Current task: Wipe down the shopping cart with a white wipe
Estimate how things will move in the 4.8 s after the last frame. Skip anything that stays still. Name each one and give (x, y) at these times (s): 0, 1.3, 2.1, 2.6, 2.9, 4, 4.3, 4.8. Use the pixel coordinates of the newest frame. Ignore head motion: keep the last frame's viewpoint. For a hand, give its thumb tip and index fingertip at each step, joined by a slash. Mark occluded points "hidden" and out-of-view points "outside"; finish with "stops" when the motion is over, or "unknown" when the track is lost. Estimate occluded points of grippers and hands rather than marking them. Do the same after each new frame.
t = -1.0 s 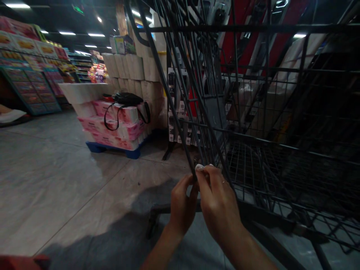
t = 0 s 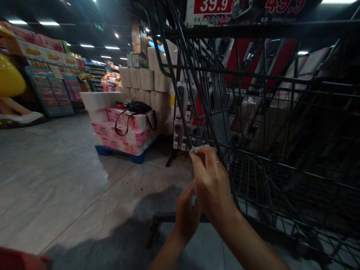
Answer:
white wipe: (198, 150) (227, 182) (210, 142) (232, 194) (238, 208) (228, 212) (211, 191) (208, 199)
right hand: (198, 160)/(192, 153) (231, 192)/(225, 176) (215, 146)/(207, 137) (237, 203)/(230, 188) (251, 218)/(237, 203) (236, 229)/(224, 212) (218, 211)/(208, 193) (222, 217)/(209, 199)

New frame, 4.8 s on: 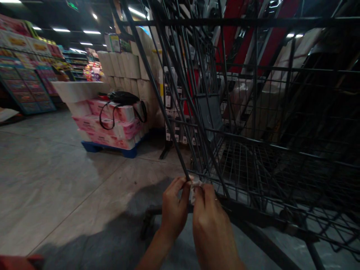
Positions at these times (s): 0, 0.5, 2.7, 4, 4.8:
white wipe: (195, 188) (200, 192) (283, 223) (281, 223) (289, 125)
black wire shopping cart: (262, 129) (262, 130) (269, 135) (267, 132) (341, 114)
left hand: (191, 181)/(195, 182) (191, 182)/(194, 180) (194, 186)/(197, 187) (191, 188)/(190, 182) (241, 140)/(252, 122)
right hand: (208, 205)/(196, 189) (207, 211)/(197, 195) (292, 250)/(283, 229) (298, 247)/(276, 228) (322, 139)/(281, 126)

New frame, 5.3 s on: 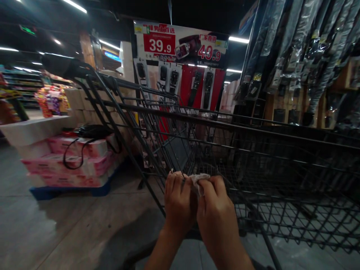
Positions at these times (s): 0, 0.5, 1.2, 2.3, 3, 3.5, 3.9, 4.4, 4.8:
white wipe: (199, 181) (196, 180) (219, 180) (212, 187) (246, 190) (235, 186) (240, 188) (253, 203) (266, 188)
left hand: (192, 186)/(194, 179) (191, 187)/(195, 180) (188, 189)/(195, 181) (189, 189)/(195, 181) (189, 190)/(196, 180) (213, 200)/(219, 185) stops
right hand: (203, 187)/(196, 185) (202, 187)/(194, 183) (232, 189)/(223, 187) (222, 191)/(213, 190) (261, 195)/(252, 198) (249, 189)/(238, 191) (253, 194)/(244, 199) (267, 209)/(257, 210) (281, 199)/(271, 197)

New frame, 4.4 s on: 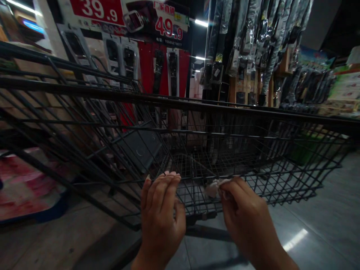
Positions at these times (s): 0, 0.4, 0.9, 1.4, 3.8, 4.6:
white wipe: (215, 188) (224, 172) (231, 181) (243, 168) (290, 114) (261, 124)
black wire shopping cart: (191, 154) (194, 153) (198, 156) (200, 154) (214, 124) (212, 117)
left hand: (173, 195)/(179, 178) (174, 195)/(179, 179) (174, 196)/(179, 178) (173, 195)/(180, 176) (206, 135)/(218, 138) (218, 115)/(220, 133)
right hand: (228, 191)/(219, 195) (237, 179)/(229, 180) (243, 189)/(235, 193) (250, 175)/(246, 173) (311, 118)/(289, 109) (273, 116)/(251, 132)

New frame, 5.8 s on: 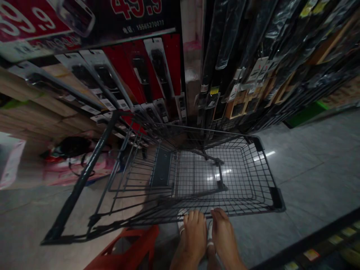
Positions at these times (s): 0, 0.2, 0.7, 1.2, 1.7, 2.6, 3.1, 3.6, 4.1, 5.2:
white wipe: hidden hidden hidden (175, 224) (212, 227) (187, 236) (165, 259) (178, 222) (163, 249) hidden
black wire shopping cart: (191, 176) (188, 177) (188, 179) (194, 181) (215, 188) (251, 195) (245, 196) (239, 201) (234, 202) (221, 204)
left hand: (199, 220)/(204, 221) (193, 224)/(200, 214) (67, 219)/(64, 214) (73, 222)/(74, 218) (94, 241)/(97, 237) (148, 226)/(142, 226) (158, 225)/(156, 220) (158, 226)/(160, 222) (157, 230)/(159, 225) (148, 225)/(153, 221)
right hand: (217, 219)/(208, 212) (215, 226)/(205, 214) (227, 223)/(219, 215) (180, 231)/(173, 221) (209, 226)/(210, 226) (189, 237)/(186, 232) (170, 267)/(162, 262) (171, 223)/(175, 216) (166, 250)/(160, 249) outside/(115, 267)

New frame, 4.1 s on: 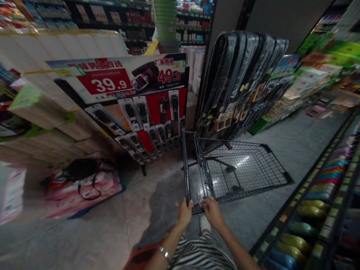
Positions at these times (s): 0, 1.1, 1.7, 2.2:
white wipe: (202, 202) hidden (198, 210) (201, 206)
right hand: (204, 202)/(200, 203) (185, 216)/(180, 215) (200, 213)/(197, 214) (203, 209)/(200, 212)

